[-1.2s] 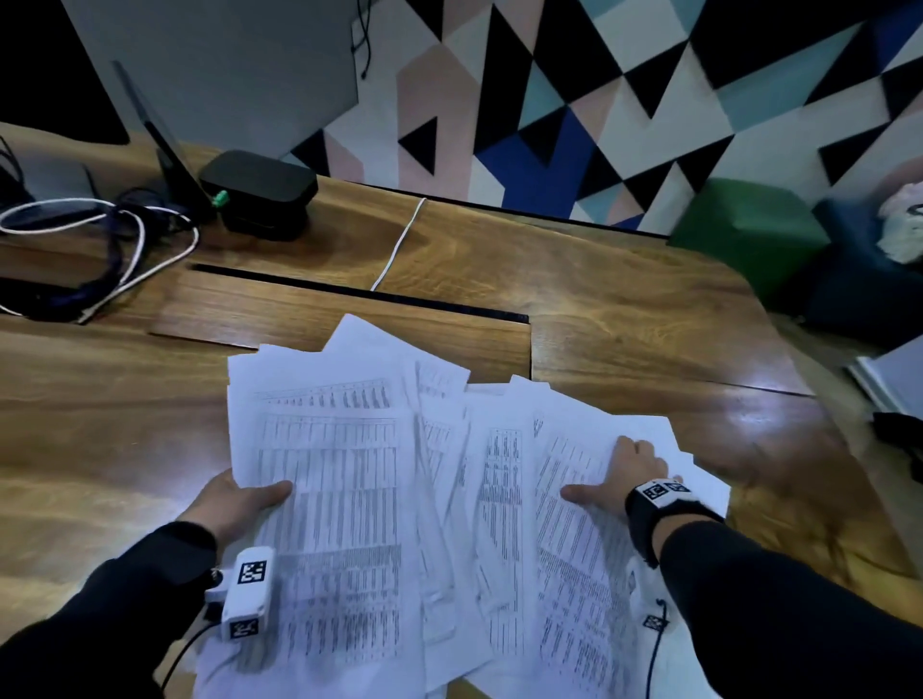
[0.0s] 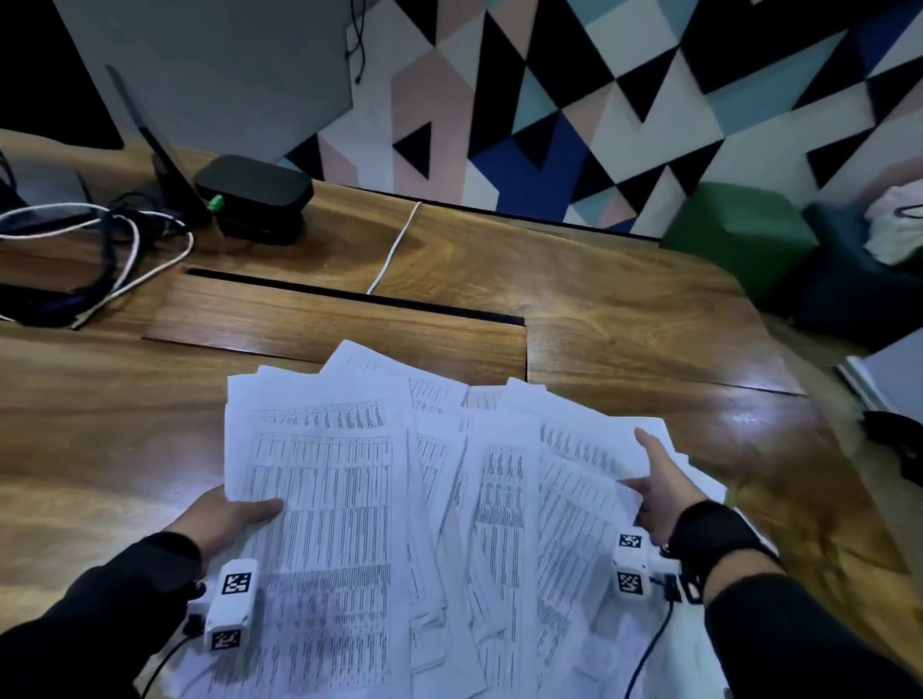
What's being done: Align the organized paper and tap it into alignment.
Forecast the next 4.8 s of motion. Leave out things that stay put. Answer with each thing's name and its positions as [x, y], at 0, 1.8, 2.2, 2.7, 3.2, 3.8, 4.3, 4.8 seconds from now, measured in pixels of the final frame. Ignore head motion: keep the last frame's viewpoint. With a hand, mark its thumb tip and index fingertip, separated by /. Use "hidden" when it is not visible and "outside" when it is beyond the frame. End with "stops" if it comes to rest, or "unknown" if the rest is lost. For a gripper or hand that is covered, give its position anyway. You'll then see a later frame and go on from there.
stack of printed paper sheets: [404, 533] [402, 537] [405, 533] [399, 531] [417, 530] [423, 533] [408, 529] [384, 534]
left hand: [283, 507]/[279, 493] [291, 504]/[282, 499] [289, 504]/[280, 499] [288, 505]/[274, 495] [337, 497]/[330, 493] [362, 466]/[360, 472] [315, 492]/[319, 478] [279, 507]/[279, 504]
right hand: [632, 424]/[602, 484] [558, 506]/[566, 505] [554, 511]/[563, 516] [535, 505]/[564, 504] [579, 397]/[556, 366] [453, 495]/[489, 490] [615, 527]/[691, 566] [632, 542]/[658, 543]

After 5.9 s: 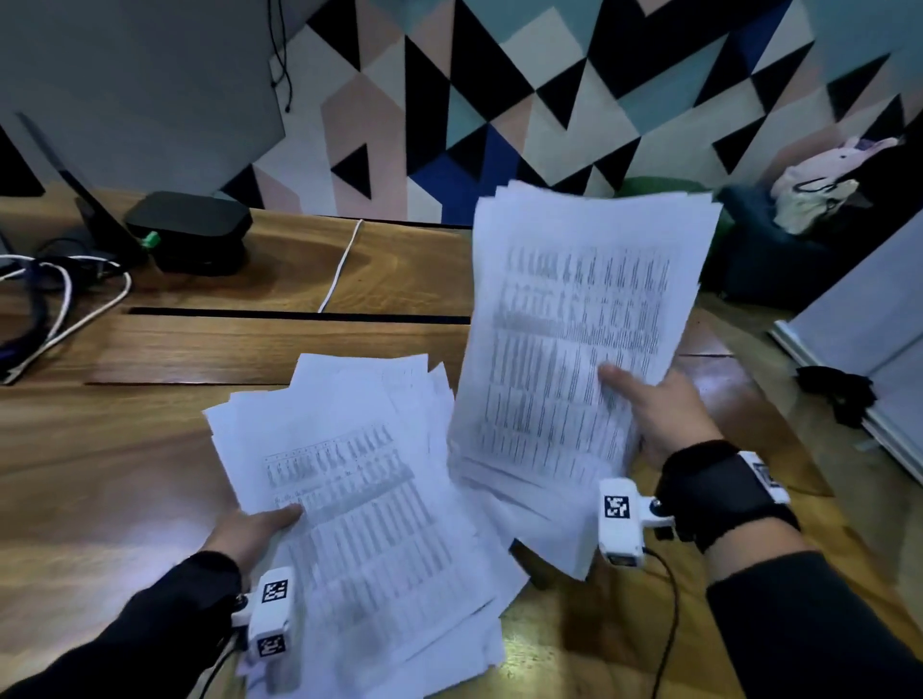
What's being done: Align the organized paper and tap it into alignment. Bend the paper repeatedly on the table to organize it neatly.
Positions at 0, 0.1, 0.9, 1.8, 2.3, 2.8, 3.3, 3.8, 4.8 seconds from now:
stack of printed paper sheets: [389, 519] [407, 513] [441, 500] [465, 439] [474, 371] [465, 321] [456, 352] [452, 362] [459, 392]
left hand: [304, 513]/[296, 506] [322, 503]/[317, 494] [387, 508]/[385, 497] [391, 456]/[394, 446] [394, 441]/[391, 414] [364, 399]/[355, 372] [358, 379]/[343, 356] [360, 392]/[346, 369] [411, 410]/[401, 401]
right hand: [599, 365]/[604, 350] [594, 343]/[595, 325] [495, 477]/[538, 457] [528, 448]/[532, 435] [527, 444]/[525, 424] [556, 414]/[559, 391] [550, 385]/[554, 368] [538, 387]/[544, 372] [523, 421]/[529, 413]

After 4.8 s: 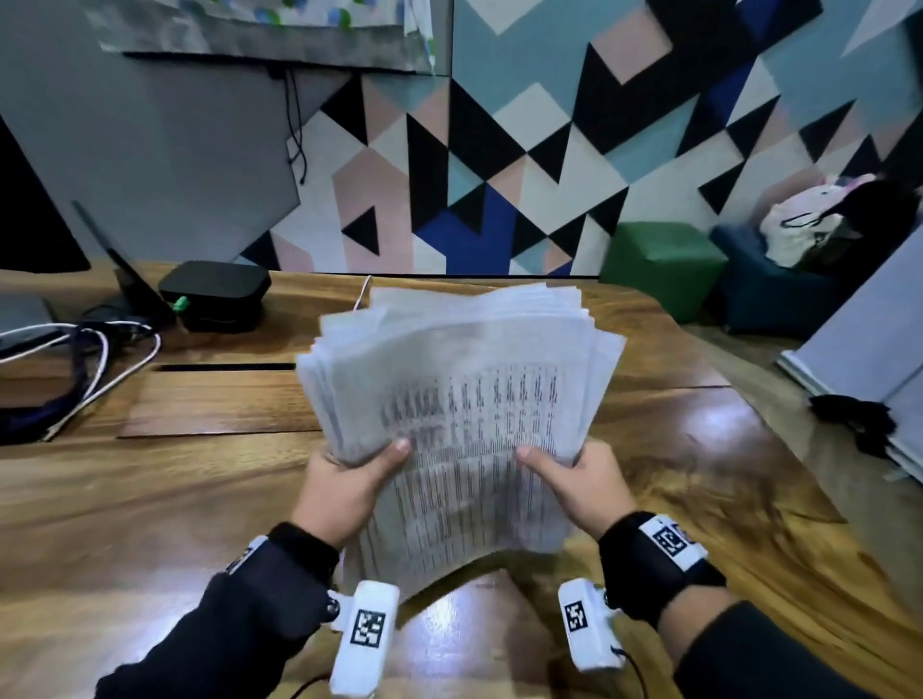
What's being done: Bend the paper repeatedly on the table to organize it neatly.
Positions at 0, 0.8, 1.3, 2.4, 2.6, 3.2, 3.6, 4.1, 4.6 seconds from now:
stack of printed paper sheets: [459, 425] [477, 567] [477, 379] [467, 471] [466, 464] [461, 468] [456, 490] [480, 448] [479, 422]
left hand: [414, 443]/[406, 436] [332, 554]/[336, 539] [353, 433]/[348, 409] [347, 492]/[333, 478] [370, 503]/[365, 492] [353, 489]/[347, 478] [345, 493]/[330, 474] [451, 424]/[444, 420] [421, 417]/[410, 414]
right hand: [520, 451]/[525, 444] [583, 596]/[576, 576] [598, 420]/[605, 413] [583, 490]/[591, 478] [557, 498]/[558, 502] [563, 492]/[558, 490] [568, 489]/[563, 481] [545, 374]/[544, 365] [549, 439]/[551, 425]

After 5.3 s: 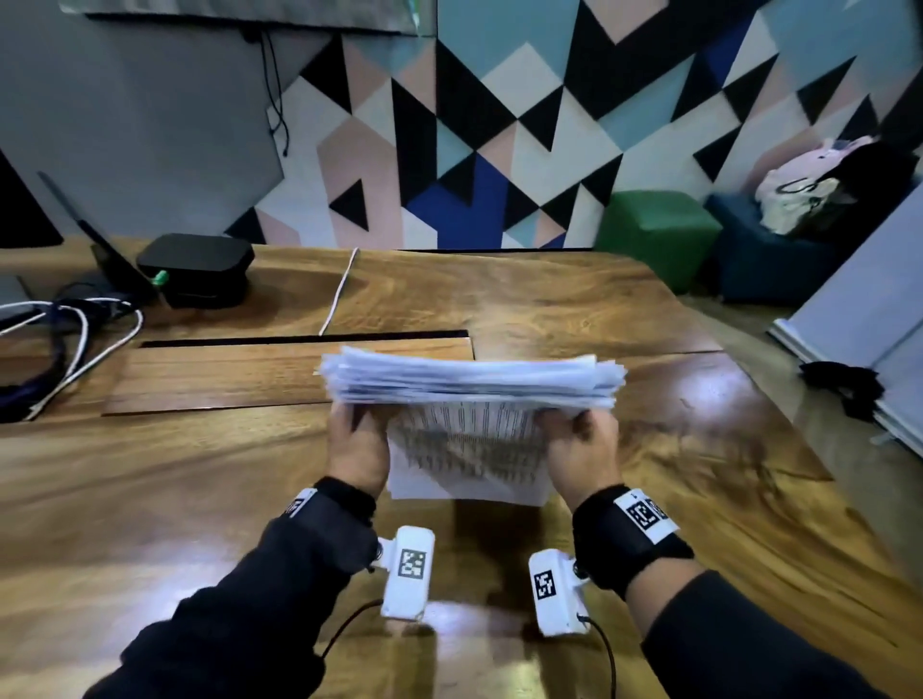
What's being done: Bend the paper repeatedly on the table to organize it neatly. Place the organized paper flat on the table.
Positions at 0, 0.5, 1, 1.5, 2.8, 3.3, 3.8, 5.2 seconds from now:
stack of printed paper sheets: [470, 418] [474, 356] [479, 375] [463, 393] [453, 438] [466, 413] [462, 406] [447, 435]
left hand: [388, 390]/[387, 373] [395, 352]/[392, 332] [403, 394]/[411, 376] [385, 403]/[387, 378] [366, 443]/[368, 429] [404, 368]/[424, 339] [342, 372]/[339, 361] [326, 481]/[330, 463]
right hand: [542, 403]/[540, 398] [554, 365]/[548, 352] [549, 396]/[546, 381] [537, 403]/[539, 392] [525, 446]/[525, 425] [515, 381]/[503, 373] [586, 395]/[588, 381] [559, 460]/[556, 449]

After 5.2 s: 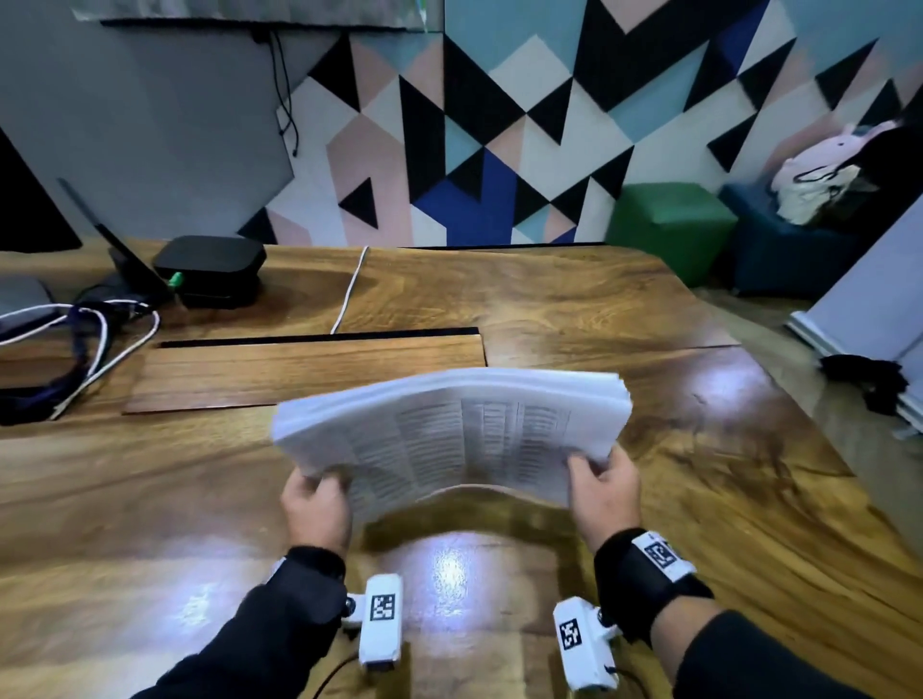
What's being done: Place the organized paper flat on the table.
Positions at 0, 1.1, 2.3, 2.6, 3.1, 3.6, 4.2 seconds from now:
stack of printed paper sheets: [459, 432] [481, 393] [472, 378] [475, 406] [470, 403] [469, 520] [472, 523]
left hand: [340, 479]/[343, 461] [398, 382]/[401, 355] [377, 408]/[380, 383] [392, 442]/[400, 413] [395, 432]/[406, 423] [397, 519]/[398, 525] [381, 556]/[388, 561]
right hand: [571, 457]/[569, 447] [540, 384]/[542, 371] [552, 390]/[552, 368] [548, 431]/[540, 408] [547, 426]/[543, 427] [534, 506]/[536, 513] [547, 542]/[548, 561]

